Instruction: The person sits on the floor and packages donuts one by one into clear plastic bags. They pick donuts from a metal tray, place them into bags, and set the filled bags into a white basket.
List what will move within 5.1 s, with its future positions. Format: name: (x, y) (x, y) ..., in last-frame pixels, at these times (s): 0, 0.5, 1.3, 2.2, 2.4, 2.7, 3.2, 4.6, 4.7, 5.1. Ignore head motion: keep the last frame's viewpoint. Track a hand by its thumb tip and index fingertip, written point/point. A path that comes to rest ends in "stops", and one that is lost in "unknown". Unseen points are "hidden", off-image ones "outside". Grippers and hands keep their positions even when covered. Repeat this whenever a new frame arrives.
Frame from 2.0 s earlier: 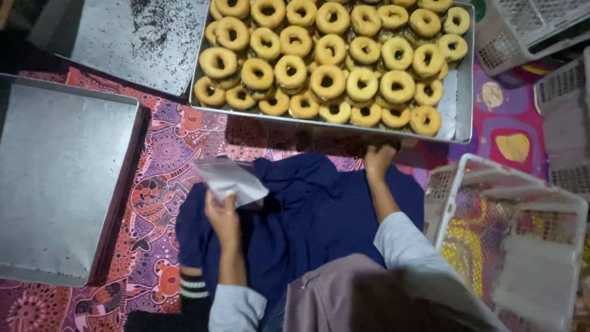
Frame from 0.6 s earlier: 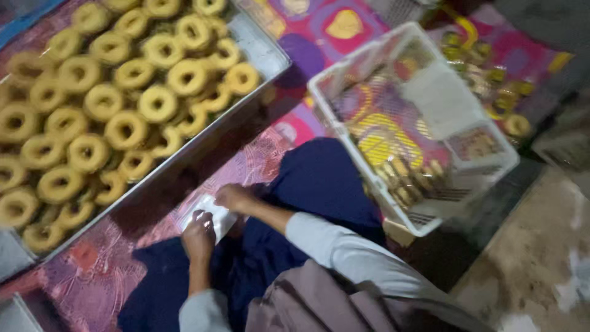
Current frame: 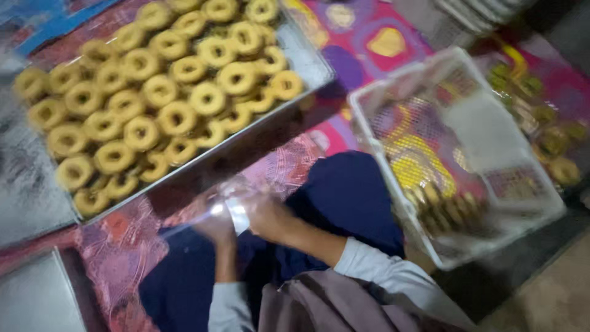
chocolate sprinkle donut: (177, 119) (177, 119) (201, 196) (172, 234) (173, 235) (173, 236) (199, 313) (199, 304) (178, 307) (207, 298)
clear plastic bag: (226, 201) (213, 186) (186, 199) (152, 245) (152, 247) (154, 250) (189, 306) (190, 301) (166, 307) (198, 298)
left hand: (224, 195)/(217, 188) (182, 181)/(176, 177) (147, 209)/(156, 187) (175, 260)/(143, 273) (170, 262)/(145, 269) (166, 269)/(156, 271) (170, 318)/(170, 315) (173, 316)/(176, 307) (175, 317)/(175, 309) (168, 321)/(186, 300)
right hand: (243, 218)/(229, 194) (214, 166)/(220, 174) (200, 222)/(191, 184) (184, 247)/(167, 221) (182, 249)/(167, 223) (181, 256)/(168, 226) (195, 310)/(185, 303) (216, 269)/(209, 257) (222, 292)/(208, 270) (209, 280)/(202, 280)

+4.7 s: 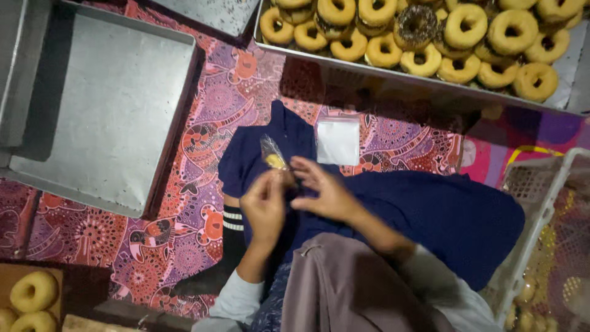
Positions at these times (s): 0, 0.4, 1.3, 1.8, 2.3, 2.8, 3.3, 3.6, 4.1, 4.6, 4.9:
chocolate sprinkle donut: (277, 166) (279, 175) (285, 186) (288, 197) (293, 196) (286, 197) (294, 195) (297, 199) (277, 191) (282, 183) (277, 187)
clear plastic bag: (275, 159) (277, 170) (285, 182) (288, 194) (293, 193) (286, 191) (294, 191) (296, 195) (278, 185) (277, 186) (269, 190)
left hand: (277, 174)/(279, 167) (248, 165)/(267, 162) (284, 189)/(284, 176) (271, 185)/(285, 181) (277, 187)/(285, 188) (267, 181)/(278, 182) (284, 188)/(285, 186) (283, 190)/(284, 191) (257, 173)/(266, 172) (262, 191)/(262, 194) (258, 200)/(259, 204)
right hand: (300, 184)/(301, 156) (296, 165)/(284, 158) (286, 158)/(286, 155) (279, 169)/(280, 167) (285, 177)/(287, 176) (299, 152)/(298, 153) (293, 176)/(294, 175) (298, 176)/(299, 180) (288, 200)/(284, 177) (288, 201)/(280, 185) (277, 194)/(272, 173)

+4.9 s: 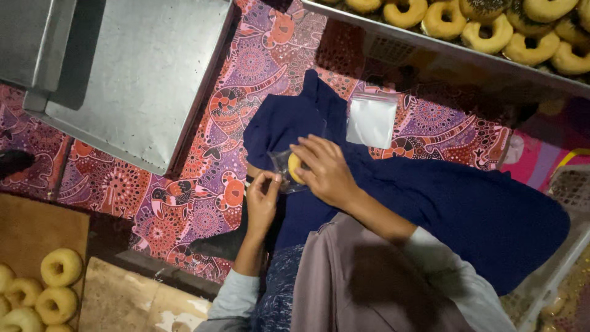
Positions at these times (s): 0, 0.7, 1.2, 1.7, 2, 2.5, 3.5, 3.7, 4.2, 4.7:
chocolate sprinkle donut: (300, 168) (296, 168) (295, 166) (293, 172) (294, 155) (294, 160) (325, 145) (370, 133) (446, 107) (446, 107)
clear plastic bag: (291, 170) (286, 173) (284, 173) (284, 177) (286, 163) (293, 151) (327, 144) (370, 133) (446, 107) (446, 107)
left hand: (279, 179)/(280, 183) (261, 173)/(264, 176) (259, 174)/(263, 178) (258, 169)/(262, 174) (263, 152)/(265, 149) (270, 130)/(276, 126) (312, 146)/(296, 120) (346, 122)/(347, 101) (373, 87)/(376, 84) (379, 60)/(382, 47)
right hand: (300, 175)/(297, 152) (292, 173)/(288, 148) (291, 172)/(288, 146) (290, 173)/(284, 148) (289, 177)/(289, 143) (306, 137)/(296, 135) (346, 138)/(346, 133) (377, 121)/(375, 119) (409, 79)/(433, 63) (396, 82)/(400, 59)

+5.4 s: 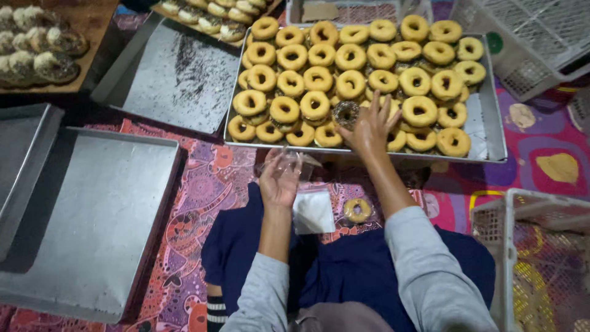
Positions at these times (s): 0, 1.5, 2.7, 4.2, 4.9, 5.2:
chocolate sprinkle donut: (347, 114) (246, 277) (246, 278) (353, 222) stops
clear plastic bag: (286, 164) (246, 265) (244, 267) (353, 222) stops
left hand: (276, 159)/(274, 149) (236, 243)/(241, 237) (214, 258)/(237, 250) (308, 196)/(311, 193) (296, 197)/(291, 192) (311, 195)/(311, 189)
right hand: (336, 130)/(365, 109) (245, 266)/(252, 260) (254, 254)/(246, 253) (318, 185)/(323, 177) (373, 182)/(380, 173) (342, 187)/(341, 177)

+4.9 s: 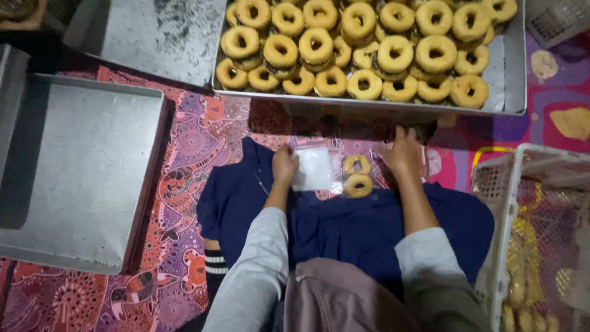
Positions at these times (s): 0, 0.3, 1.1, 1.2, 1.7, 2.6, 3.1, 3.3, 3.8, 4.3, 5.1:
chocolate sprinkle donut: (315, 45) (315, 45) (315, 45) (315, 45) (315, 45) (315, 45) (316, 29) (316, 24) (261, 102) (249, 152) (239, 217)
clear plastic bag: hidden (332, 154) (319, 154) (322, 154) (309, 134) (298, 120) (262, 105) (255, 108) (267, 104) (256, 148) (254, 205)
left hand: (298, 152)/(293, 147) (314, 149)/(315, 143) (307, 138)/(290, 123) (304, 137)/(296, 129) (300, 127)/(301, 121) (305, 135)/(304, 128) (232, 97)/(239, 94) (220, 103)/(236, 95) (234, 109)/(250, 89) (244, 163)/(245, 157) (243, 196)/(245, 190)
right hand: (381, 137)/(390, 126) (348, 142)/(348, 131) (324, 140)/(324, 136) (328, 138)/(326, 135) (313, 124)/(309, 117) (309, 139)/(305, 115) (304, 48)/(330, 30) (303, 42)/(332, 13) (265, 128)/(283, 93) (261, 173)/(269, 134) (250, 203)/(243, 191)

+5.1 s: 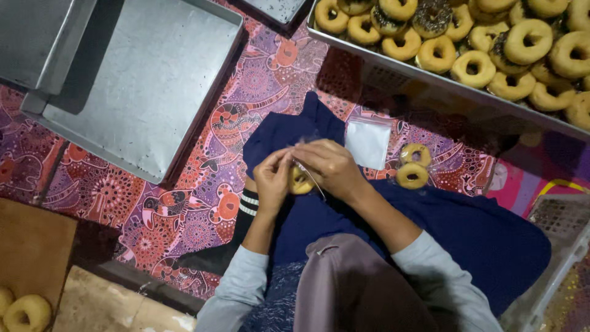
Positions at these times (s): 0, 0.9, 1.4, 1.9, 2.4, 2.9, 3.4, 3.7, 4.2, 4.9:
chocolate sprinkle donut: (416, 155) (416, 155) (416, 155) (416, 155) (416, 155) (416, 155) (416, 155) (416, 155) (419, 157) (516, 204)
chocolate sprinkle donut: (412, 175) (412, 175) (412, 175) (412, 175) (412, 175) (412, 175) (412, 175) (412, 175) (420, 164) (524, 215)
chocolate sprinkle donut: (300, 180) (320, 172) (333, 168) (328, 173) (301, 178) (303, 154) (364, 158) (438, 173) (432, 158) (560, 236)
clear plastic bag: (416, 155) (416, 155) (416, 155) (416, 155) (416, 155) (416, 155) (416, 155) (416, 155) (419, 157) (516, 204)
clear plastic bag: (412, 175) (412, 175) (412, 175) (412, 175) (412, 175) (412, 175) (412, 175) (412, 175) (420, 164) (524, 215)
clear plastic bag: (301, 170) (308, 164) (323, 152) (312, 165) (290, 170) (291, 159) (330, 162) (415, 172) (404, 160) (451, 202)
left hand: (289, 156)/(292, 151) (303, 157)/(305, 151) (299, 158)/(301, 148) (291, 163)/(296, 156) (257, 159)/(283, 156) (270, 168)/(273, 176) (319, 167)/(316, 173) (402, 165)/(391, 162) (410, 151)/(395, 151) (460, 187)/(464, 183)
right hand: (300, 166)/(297, 152) (311, 160)/(306, 139) (329, 166)/(327, 151) (344, 153)/(343, 138) (314, 165)/(304, 161) (319, 154)/(322, 164) (367, 190)/(366, 181) (423, 170)/(427, 167) (427, 145)/(424, 148) (474, 199)/(499, 183)

